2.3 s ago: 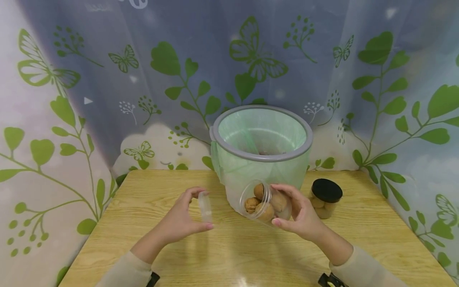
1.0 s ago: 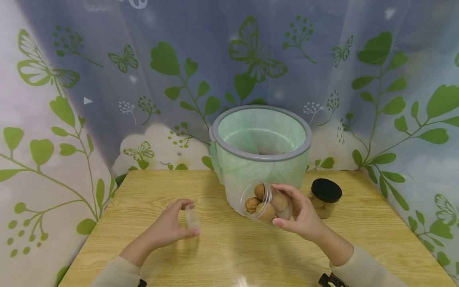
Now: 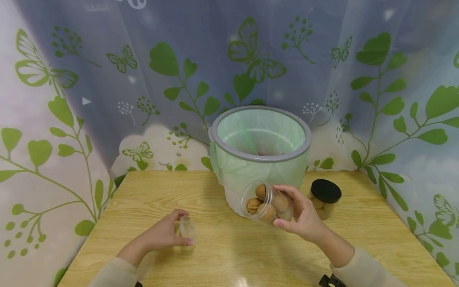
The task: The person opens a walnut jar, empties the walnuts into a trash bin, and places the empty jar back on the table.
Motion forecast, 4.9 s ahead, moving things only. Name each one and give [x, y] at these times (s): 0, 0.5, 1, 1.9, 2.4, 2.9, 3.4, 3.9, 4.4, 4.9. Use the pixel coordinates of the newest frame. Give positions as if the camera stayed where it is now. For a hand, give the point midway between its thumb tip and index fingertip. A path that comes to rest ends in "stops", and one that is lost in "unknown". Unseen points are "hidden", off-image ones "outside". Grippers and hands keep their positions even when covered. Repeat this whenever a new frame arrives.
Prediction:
clear plastic jar: [268, 203] [268, 202] [271, 203] [272, 202] [273, 201] [277, 200] stops
clear plastic lid: [187, 230] [183, 231] [183, 233] [182, 237] stops
bunch of walnuts: [266, 203] [266, 202] [269, 203] [270, 201] [271, 200] [275, 200] stops
left hand: [193, 222] [189, 223] [186, 226] [184, 233] [184, 232] [185, 227] [189, 210] [191, 199] [195, 188] [206, 174]

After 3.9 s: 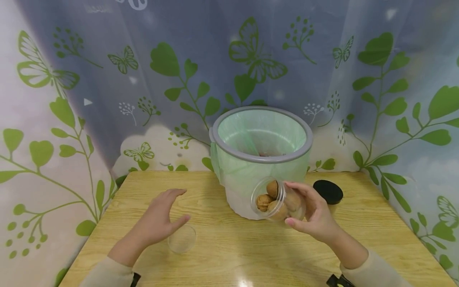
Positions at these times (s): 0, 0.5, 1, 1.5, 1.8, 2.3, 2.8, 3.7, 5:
clear plastic jar: [279, 200] [280, 200] [280, 201] [280, 201] [281, 201] [281, 201] [281, 200] [296, 190] [322, 160]
bunch of walnuts: [277, 200] [277, 200] [278, 201] [278, 201] [279, 201] [279, 201] [279, 200] [294, 190] [320, 158]
left hand: [192, 199] [196, 189] [207, 175] [219, 159] [226, 151] [233, 145] stops
right hand: [283, 197] [283, 197] [284, 197] [284, 198] [285, 198] [285, 198] [286, 197] [301, 188] [325, 156]

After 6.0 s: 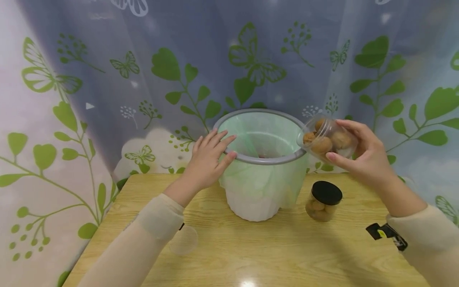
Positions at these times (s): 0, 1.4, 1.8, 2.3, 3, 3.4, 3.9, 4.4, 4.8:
clear plastic jar: [328, 139] [323, 128] [321, 123] [320, 116] [316, 125] [318, 125] [313, 124] stops
bunch of walnuts: [326, 140] [321, 129] [319, 126] [318, 121] [314, 129] [315, 129] [311, 128] [305, 129] [307, 131]
right hand: [328, 140] [318, 129] [316, 125] [315, 120] [309, 127] [310, 128] [305, 126] stops

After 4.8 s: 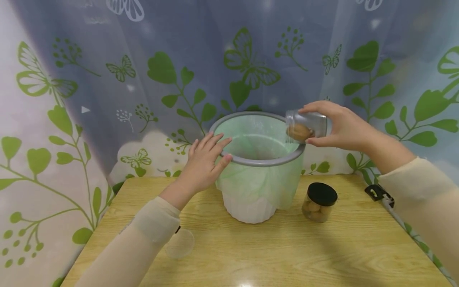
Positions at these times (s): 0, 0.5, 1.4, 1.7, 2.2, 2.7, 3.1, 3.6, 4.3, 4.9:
clear plastic jar: [307, 126] [306, 127] [304, 113] [301, 128] [301, 128] [298, 130] [298, 130] [298, 130] [300, 128] [303, 128]
bunch of walnuts: [301, 132] [290, 135] [296, 122] [256, 154] stops

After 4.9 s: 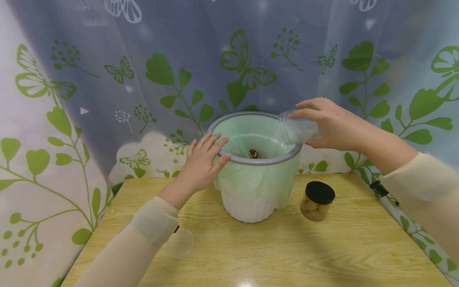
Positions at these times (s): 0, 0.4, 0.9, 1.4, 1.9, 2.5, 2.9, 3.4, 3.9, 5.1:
clear plastic jar: [300, 128] [306, 126] [314, 128] [321, 133] [326, 146] [331, 160] [327, 171] [321, 180] [314, 190] [293, 211]
right hand: [296, 132] [301, 132] [307, 134] [313, 135] [319, 147] [328, 161] [324, 169] [321, 178] [314, 188] [291, 202]

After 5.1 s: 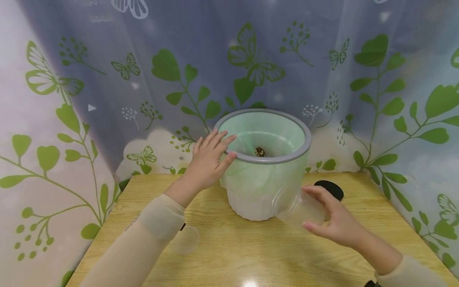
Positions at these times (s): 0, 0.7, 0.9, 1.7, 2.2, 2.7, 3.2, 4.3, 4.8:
clear plastic jar: [301, 210] [289, 218] [286, 220] [274, 225] [266, 228] [261, 233] [258, 234] [261, 235] [262, 232]
right hand: [299, 202] [288, 210] [285, 212] [272, 217] [265, 219] [260, 223] [257, 224] [262, 226] [265, 225]

